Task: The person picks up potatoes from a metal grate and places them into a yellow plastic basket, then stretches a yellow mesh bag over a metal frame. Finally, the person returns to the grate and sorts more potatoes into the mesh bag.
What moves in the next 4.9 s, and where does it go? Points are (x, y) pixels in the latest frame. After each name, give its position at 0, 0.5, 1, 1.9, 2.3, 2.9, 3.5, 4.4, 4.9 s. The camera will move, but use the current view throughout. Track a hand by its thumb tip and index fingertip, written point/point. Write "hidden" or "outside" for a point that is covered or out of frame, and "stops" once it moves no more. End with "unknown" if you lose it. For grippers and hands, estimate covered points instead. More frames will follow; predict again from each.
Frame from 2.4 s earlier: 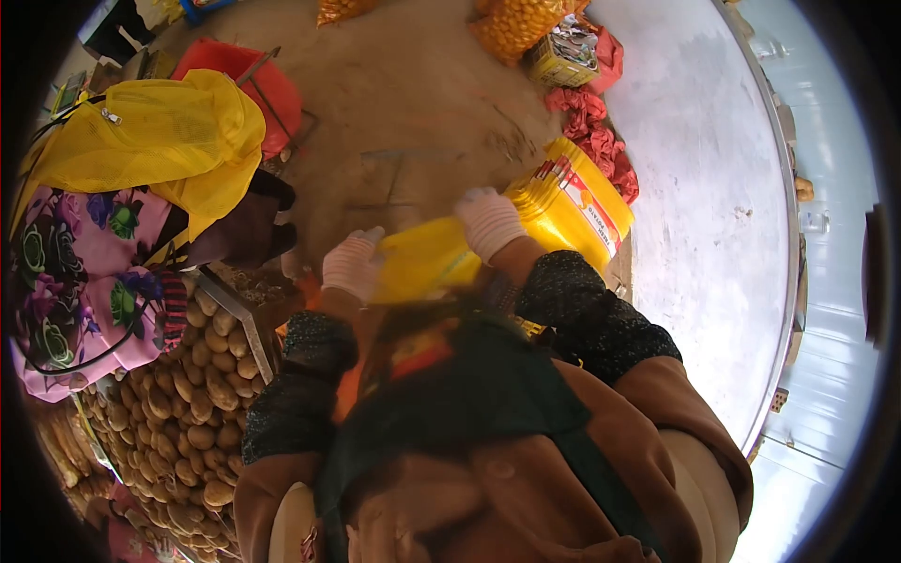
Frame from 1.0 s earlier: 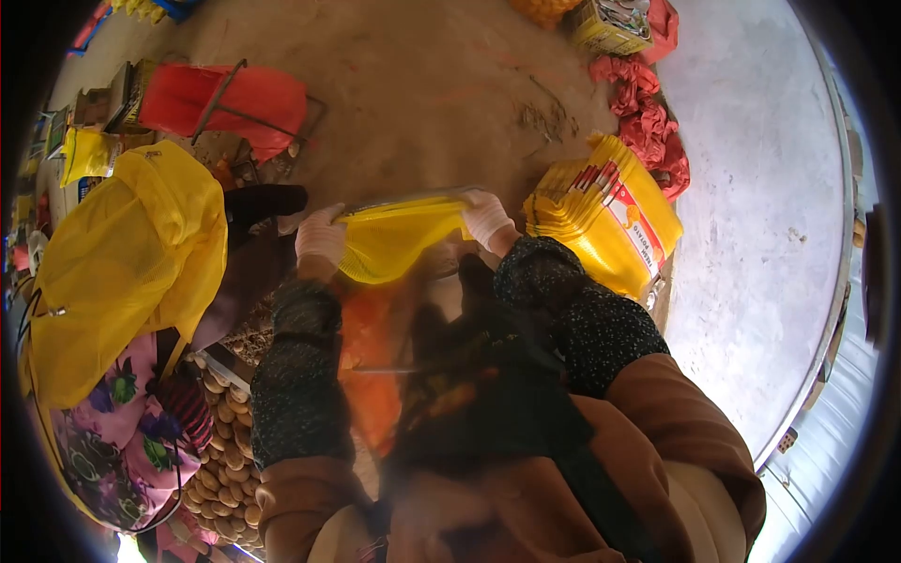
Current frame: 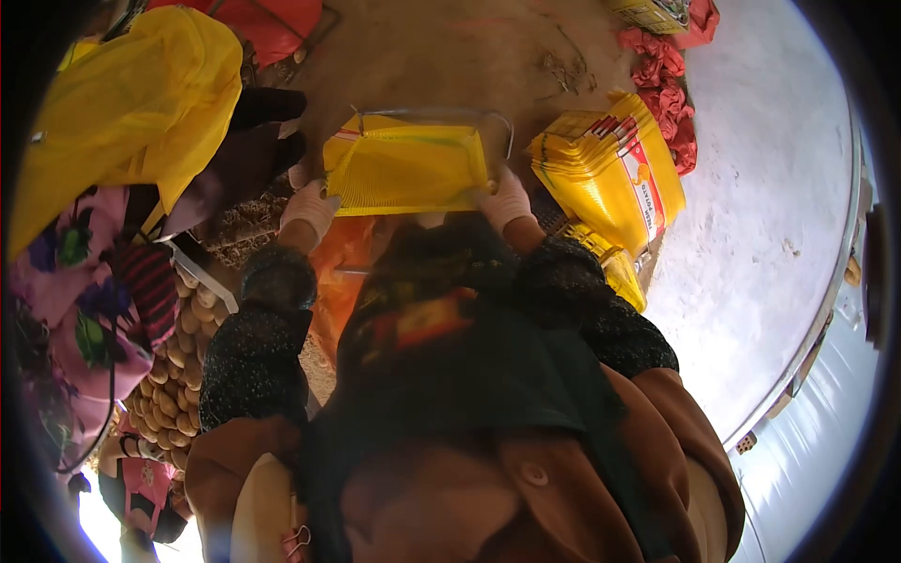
yellow mesh bag: (405, 169) (400, 195) (401, 201) (404, 176) (406, 174) (408, 148) stops
left hand: (334, 199)/(319, 187) (326, 225)/(314, 226) (338, 222)/(336, 234) (339, 212)/(342, 219) (346, 223)/(351, 227) (326, 286)/(320, 262) (324, 434)/(316, 430) (254, 464)/(238, 480) (263, 465)/(245, 474)
right hand: (468, 194)/(486, 170) (451, 235)/(464, 223) (439, 237)/(439, 230) (443, 220)/(463, 207) (444, 222)/(458, 207) (426, 242)/(426, 208) (414, 230)/(406, 208) (251, 442)/(217, 423) (240, 436)/(227, 418)

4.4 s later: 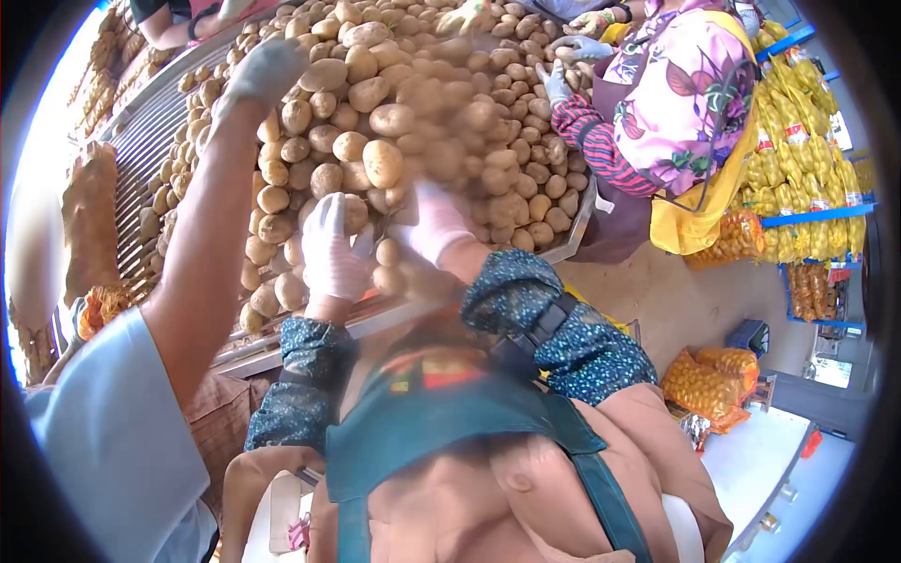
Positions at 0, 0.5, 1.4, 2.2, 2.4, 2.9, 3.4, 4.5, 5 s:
large oval potato: hidden hidden hidden (414, 215) (425, 211) (435, 215) (463, 285) hidden hidden
small oblong potato: hidden hidden hidden (375, 252) (369, 248) (402, 210) (448, 238) hidden hidden
left hand: (368, 230)/(340, 194) (365, 245)/(351, 210) (367, 282)/(349, 255) (353, 247)/(346, 234) (379, 275)/(375, 253) (403, 245)/(403, 219) (435, 222)/(457, 229) (410, 251)/(405, 234) (381, 176)/(370, 154)
right hand: (395, 231)/(416, 181) (408, 218)/(420, 200) (543, 312)/(540, 305) (409, 245)/(425, 195) (408, 231)/(418, 195) (460, 209)/(441, 196) (471, 243)/(453, 257) (574, 315)/(575, 310) (442, 205)/(442, 178)

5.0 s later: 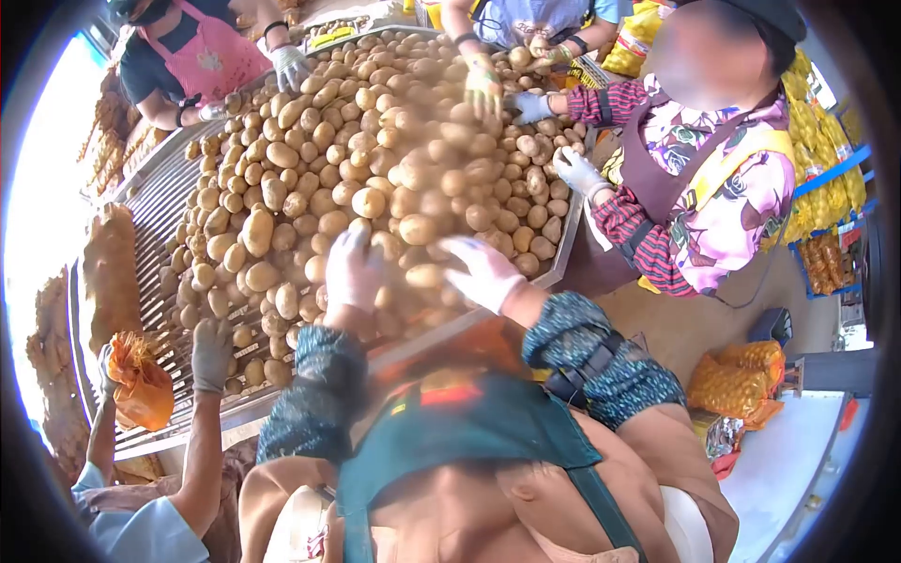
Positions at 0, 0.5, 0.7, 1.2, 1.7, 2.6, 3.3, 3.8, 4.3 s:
round pale potato: (369, 203) (383, 218) (374, 239) (370, 271) (382, 276) (540, 370) hidden hidden hidden
round brown potato: (417, 228) (419, 221) (426, 217) (423, 229) (418, 244) (604, 406) hidden hidden hidden
smooth oval potato: hidden hidden hidden hidden (393, 213) (606, 370) hidden hidden hidden
left hand: (382, 250)/(368, 227) (351, 199)/(353, 183) (347, 219)/(354, 207) (303, 225)/(323, 218) (330, 225)/(346, 216) (549, 340)/(554, 326) (321, 286)/(316, 264) (299, 267)/(295, 248) (262, 236)/(244, 214)
right hand: (448, 274)/(445, 245) (423, 223)/(421, 200) (423, 205)/(418, 195) (402, 209)/(397, 196) (417, 203)/(393, 219) (616, 384)/(603, 372) (539, 310)/(536, 301) (342, 281)/(330, 259) (358, 238)/(362, 220)

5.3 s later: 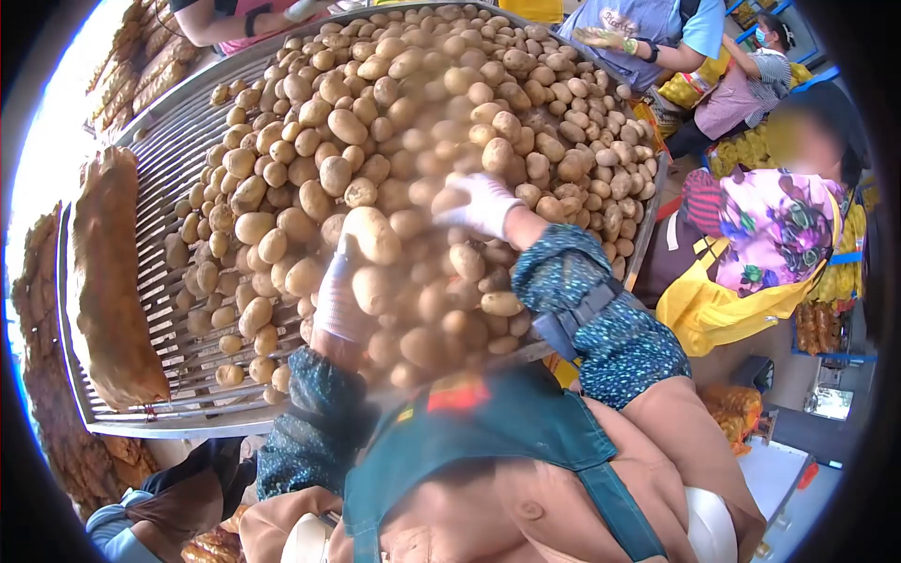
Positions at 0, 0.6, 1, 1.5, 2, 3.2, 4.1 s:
long pale potato: (372, 235) (537, 273) (612, 375) (612, 416) hidden hidden hidden
medium pale potato: (372, 289) (513, 325) (584, 395) hidden hidden hidden hidden
handful of large potatoes: (450, 205) (613, 303) (635, 416) (630, 428) hidden hidden hidden
pair of brown potatoes: hidden hidden hidden hidden hidden (303, 278) (278, 273)
pair of round potatoes: hidden hidden hidden hidden hidden (424, 316) (391, 257)
left hand: (346, 236)/(379, 230) (519, 260)/(540, 265) (618, 367)/(611, 372) (641, 391)/(631, 399) (632, 337)/(626, 339) (317, 276)/(298, 251) (263, 255)/(280, 239)
right hand: (444, 220)/(449, 192) (651, 274)/(597, 266) (658, 406)/(642, 399) (643, 425)/(637, 419) (626, 416)/(628, 410) (418, 331)/(406, 309) (387, 236)/(375, 256)

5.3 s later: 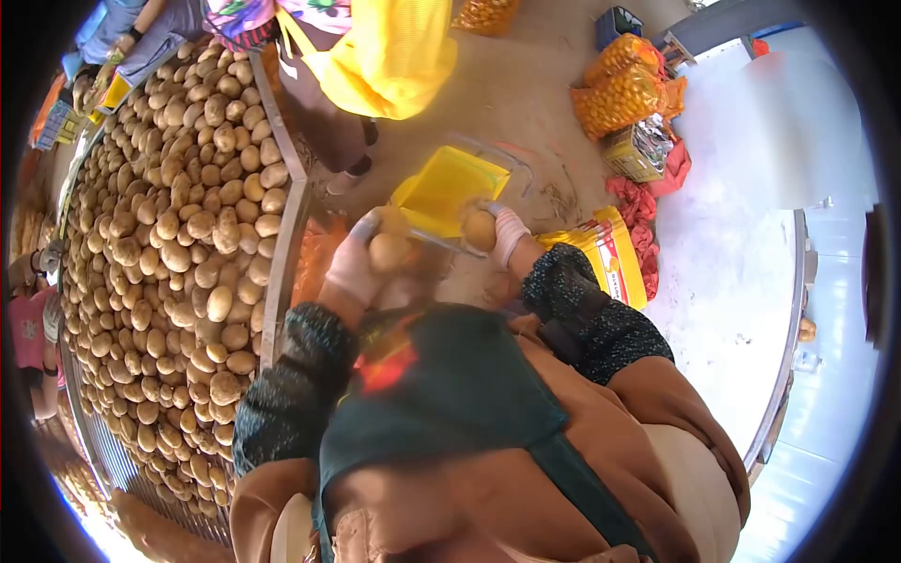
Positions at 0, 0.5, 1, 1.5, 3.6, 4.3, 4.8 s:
pair of round potatoes: (479, 227) (451, 214) hidden hidden hidden hidden hidden
left hand: (369, 211)/(391, 212) (324, 264)/(326, 255) (205, 452)/(198, 450) (175, 429)/(156, 428) (142, 367)/(152, 361) (163, 342)/(152, 335) (141, 334)/(143, 317)
right hand: (477, 196)/(468, 200) (441, 191)/(436, 198) (209, 356)/(200, 354) (203, 375)/(189, 373) (392, 175)/(402, 169) (182, 270)/(176, 264) (206, 331)/(197, 331)

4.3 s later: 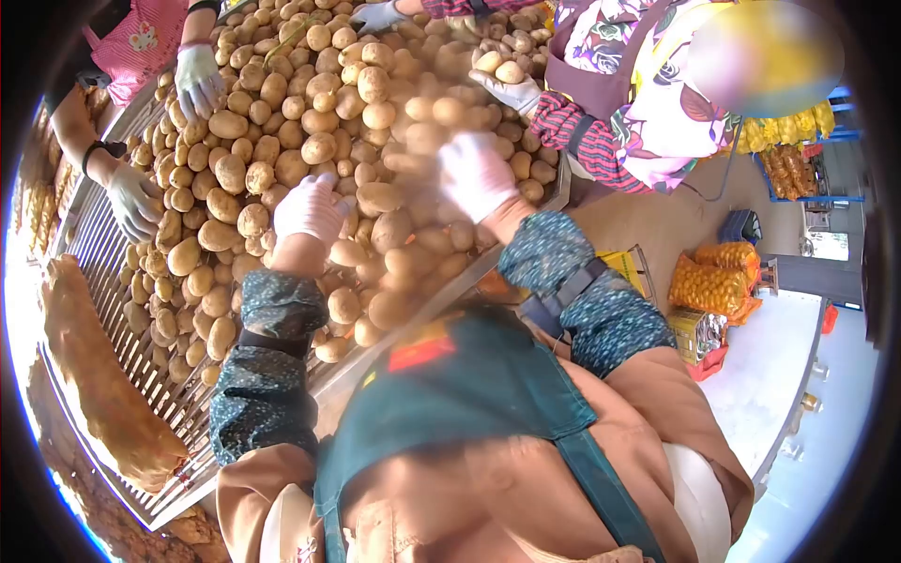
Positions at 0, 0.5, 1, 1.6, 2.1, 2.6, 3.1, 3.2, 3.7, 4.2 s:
pair of pale potatoes: hidden (349, 173) (315, 243) (473, 240) (596, 296) hidden hidden hidden hidden hidden
large and small potato pair: hidden hidden (400, 205) (557, 243) (630, 332) (620, 310) hidden hidden hidden hidden
left hand: (346, 204)/(334, 184) (356, 177)/(355, 161) (281, 223)/(323, 209) (460, 220)/(481, 209) (605, 271)/(606, 277) (600, 276)/(589, 273) (420, 241)/(395, 217) (418, 208)/(394, 174) (366, 147)/(355, 117) (405, 198)/(401, 175)
right hand: (447, 171)/(448, 161) (403, 239)/(384, 227) (386, 221)/(374, 168) (576, 235)/(526, 212) (642, 310)/(627, 310) (625, 297)/(614, 297) (488, 211)/(480, 199) (458, 189)/(446, 163) (426, 167)/(418, 133) (429, 196)/(420, 165)

